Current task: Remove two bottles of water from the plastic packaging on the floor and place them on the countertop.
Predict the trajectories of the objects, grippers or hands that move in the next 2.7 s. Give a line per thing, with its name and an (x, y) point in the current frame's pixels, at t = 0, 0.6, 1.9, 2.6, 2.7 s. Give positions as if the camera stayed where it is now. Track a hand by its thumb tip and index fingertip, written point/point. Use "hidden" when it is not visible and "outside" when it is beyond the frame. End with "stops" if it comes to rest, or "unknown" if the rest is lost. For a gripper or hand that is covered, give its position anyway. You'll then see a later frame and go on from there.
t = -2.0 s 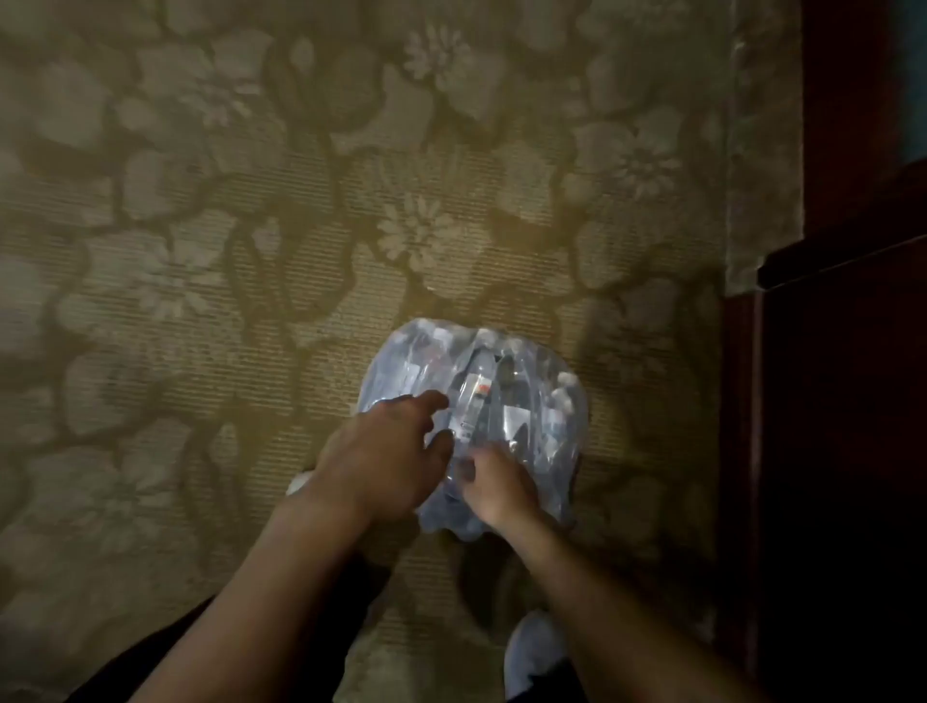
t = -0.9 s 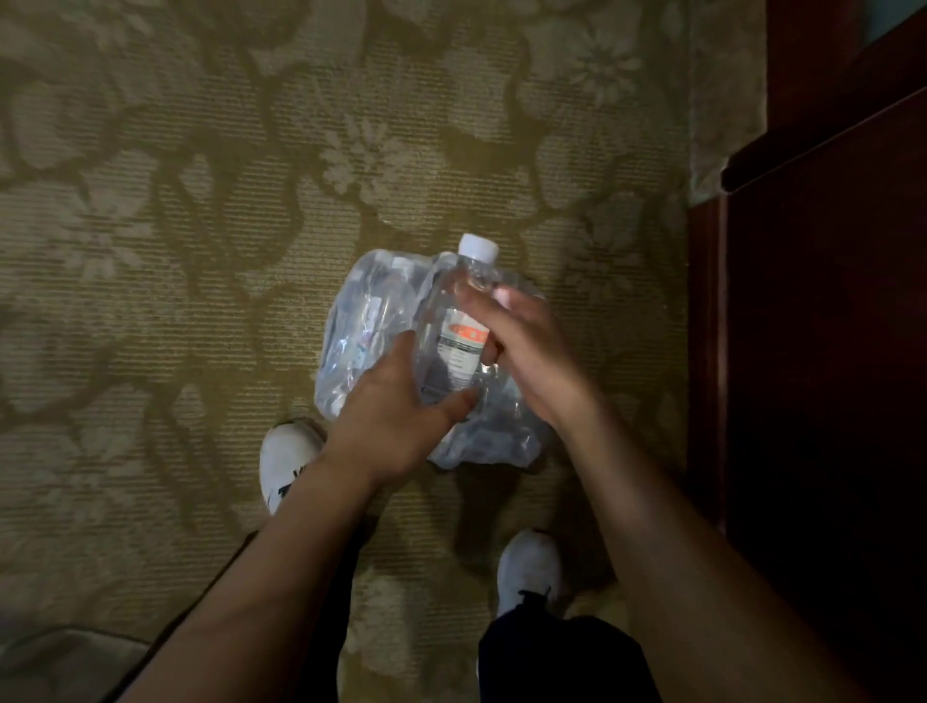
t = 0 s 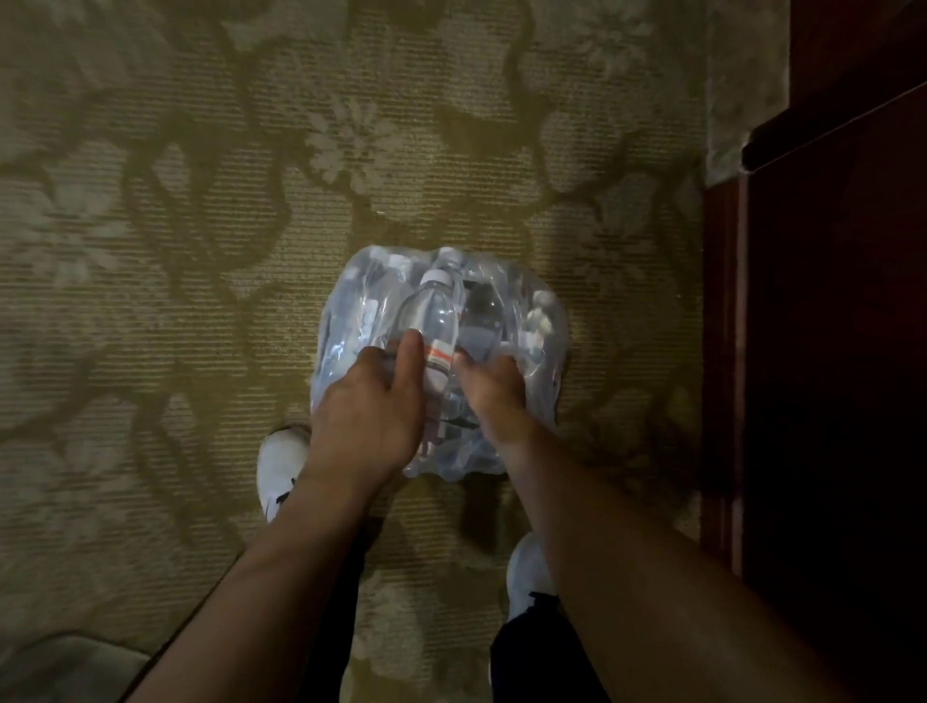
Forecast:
clear water bottle with white cap: (426, 348) (675, 520) hidden hidden hidden
clear water bottle with white cap: (479, 326) (693, 517) hidden hidden hidden
left hand: (415, 327)/(408, 364) (717, 449)/(683, 549) unknown
right hand: (437, 338)/(473, 354) (721, 455)/(643, 486) unknown

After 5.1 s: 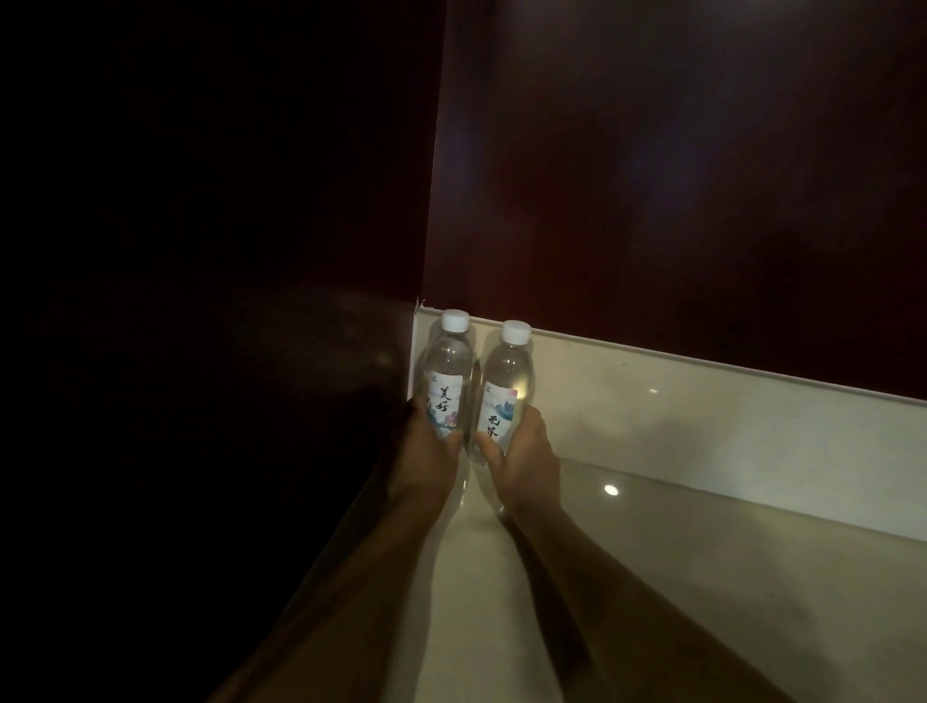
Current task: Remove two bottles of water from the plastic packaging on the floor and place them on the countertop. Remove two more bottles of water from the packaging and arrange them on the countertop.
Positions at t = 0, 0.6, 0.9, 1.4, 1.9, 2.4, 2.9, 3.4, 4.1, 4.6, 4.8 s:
left hand: (463, 432)/(436, 402) (450, 448)/(431, 430) (459, 441)/(428, 421) (459, 441)/(427, 421) (461, 438)/(427, 425) (454, 452)/(431, 450) (445, 590)/(433, 573) unknown
right hand: (476, 432)/(509, 410) (467, 445)/(513, 419) (474, 445)/(514, 423) (473, 446)/(512, 417) (457, 445)/(515, 415) (484, 479)/(521, 447) (462, 539)/(463, 560) unknown

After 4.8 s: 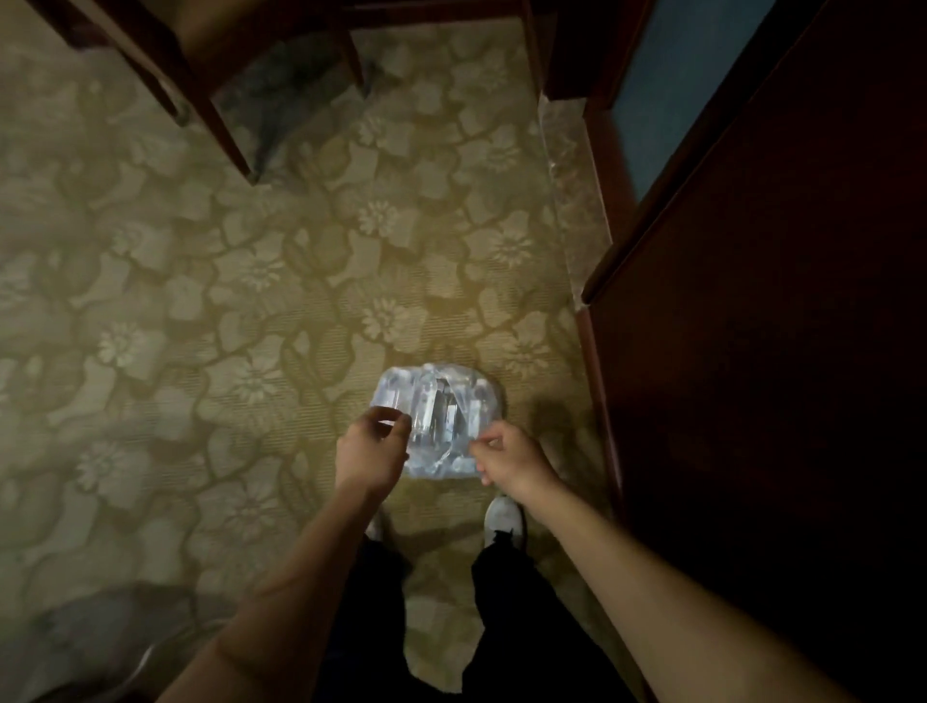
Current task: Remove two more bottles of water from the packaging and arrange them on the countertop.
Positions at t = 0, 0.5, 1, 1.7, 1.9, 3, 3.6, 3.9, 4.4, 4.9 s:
clear water bottle with white cap: hidden (407, 384) (422, 392) (407, 394) (391, 404) (378, 403) (429, 395) (476, 352) (904, 581) hidden
clear water bottle with white cap: hidden hidden hidden hidden hidden (411, 406) (469, 394) (538, 334) outside hidden
left hand: (406, 414)/(407, 418) (383, 394)/(385, 397) (400, 391)/(395, 384) (411, 397)/(410, 415) (403, 403)/(401, 420) (398, 404)/(387, 424) (437, 410)/(435, 400) (500, 395)/(480, 355) outside unknown
right hand: (463, 440)/(471, 446) (407, 415)/(410, 419) (411, 420)/(433, 415) (399, 421)/(413, 412) (395, 420)/(399, 410) (400, 400)/(410, 414) (460, 406)/(474, 405) (521, 394)/(536, 366) outside unknown

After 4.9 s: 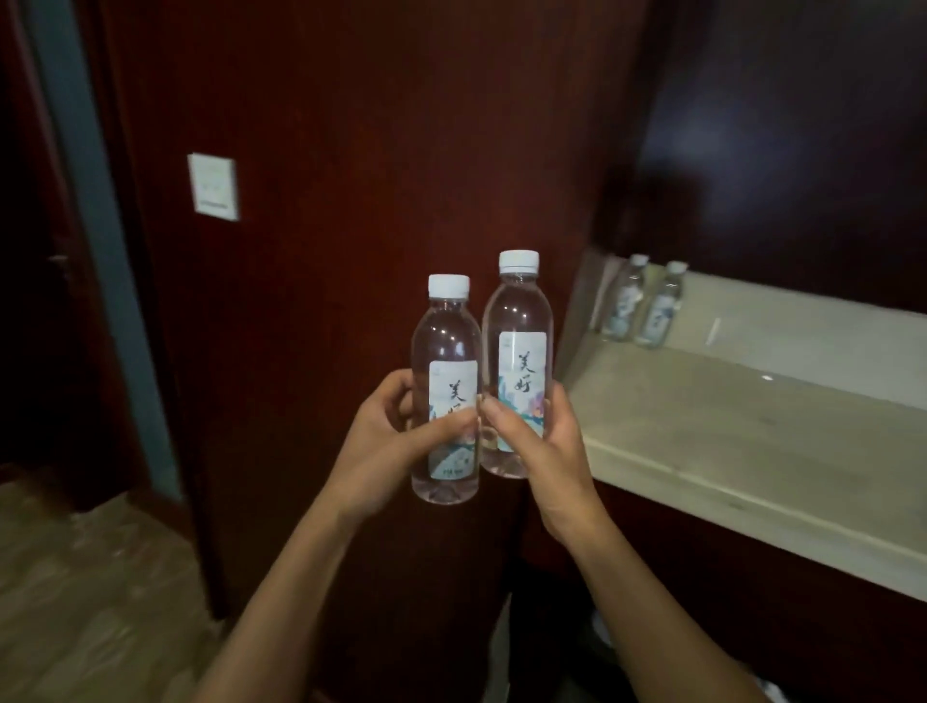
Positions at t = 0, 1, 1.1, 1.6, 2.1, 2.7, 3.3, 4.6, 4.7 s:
clear water bottle with white cap: (446, 391) (743, 356) (735, 352) (721, 329) (717, 323) (715, 318) (709, 315) stops
clear water bottle with white cap: (517, 365) (797, 356) (788, 351) (764, 338) (757, 330) (754, 326) stops
left hand: (471, 424)/(450, 388) (769, 377)/(734, 351) (754, 373)/(729, 348) (731, 347)/(715, 329) (728, 346)/(697, 321) (730, 343)/(694, 337) (715, 343)/(687, 331) stops
right hand: (480, 405)/(505, 384) (762, 378)/(781, 365) (754, 368)/(773, 358) (734, 360)/(752, 349) (725, 354)/(750, 345) (727, 347)/(746, 343) (725, 345)/(746, 356) stops

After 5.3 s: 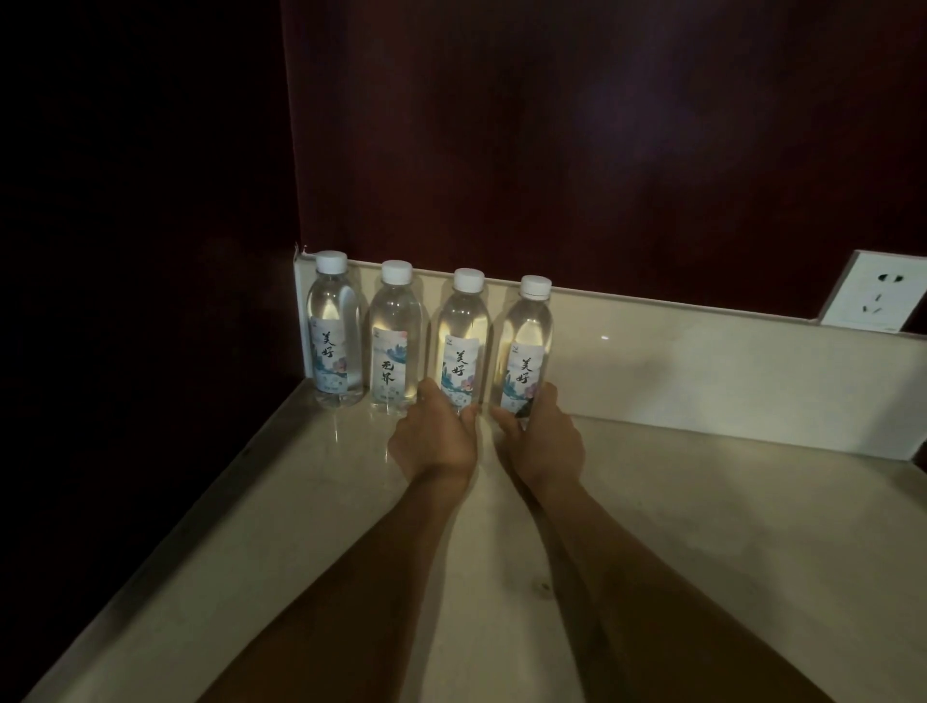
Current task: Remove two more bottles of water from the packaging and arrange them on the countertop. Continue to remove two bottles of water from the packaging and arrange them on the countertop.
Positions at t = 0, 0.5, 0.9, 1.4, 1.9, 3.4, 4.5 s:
left hand: (473, 399)/(435, 391) (470, 402)/(433, 394) (475, 407)/(438, 402) (453, 433)/(429, 421) (310, 621)/(331, 650) unknown
right hand: (498, 403)/(529, 395) (487, 399)/(527, 393) (494, 415)/(541, 396) (484, 458)/(506, 441) (375, 654)/(362, 670) unknown

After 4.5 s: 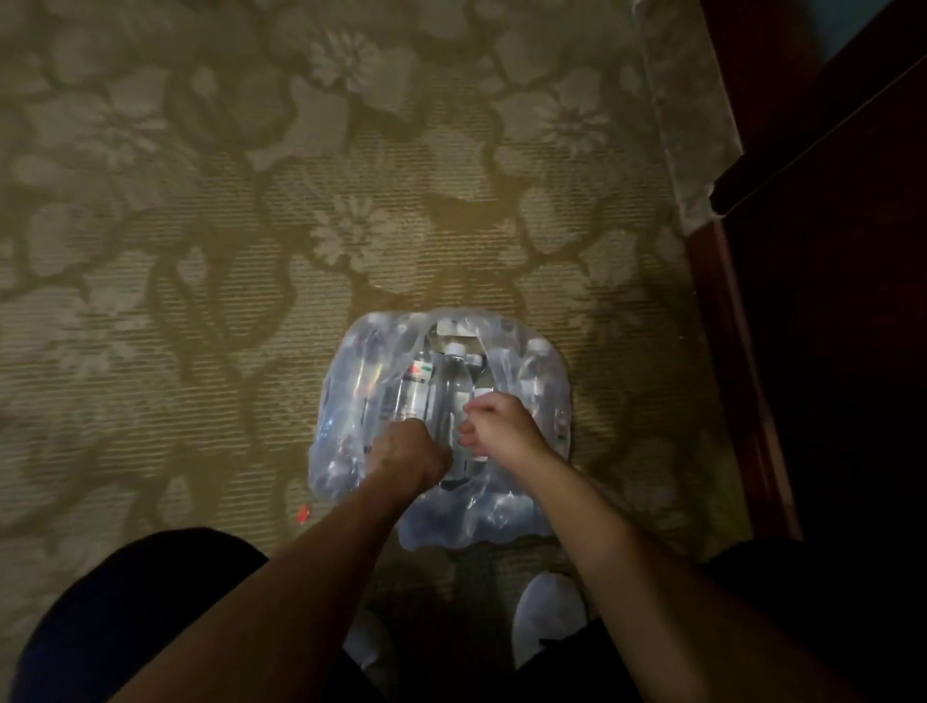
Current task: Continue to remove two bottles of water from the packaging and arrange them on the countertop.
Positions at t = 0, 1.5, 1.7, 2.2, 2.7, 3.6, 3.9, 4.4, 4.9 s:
clear water bottle with white cap: (417, 394) (406, 421) (450, 431) hidden hidden hidden hidden hidden hidden
clear water bottle with white cap: (456, 406) (452, 426) (505, 441) hidden hidden hidden hidden hidden hidden
left hand: (452, 443)/(424, 448) (411, 384)/(426, 417) (490, 455)/(468, 480) unknown
right hand: (472, 416)/(456, 415) (434, 408)/(439, 421) (480, 435)/(472, 434) unknown

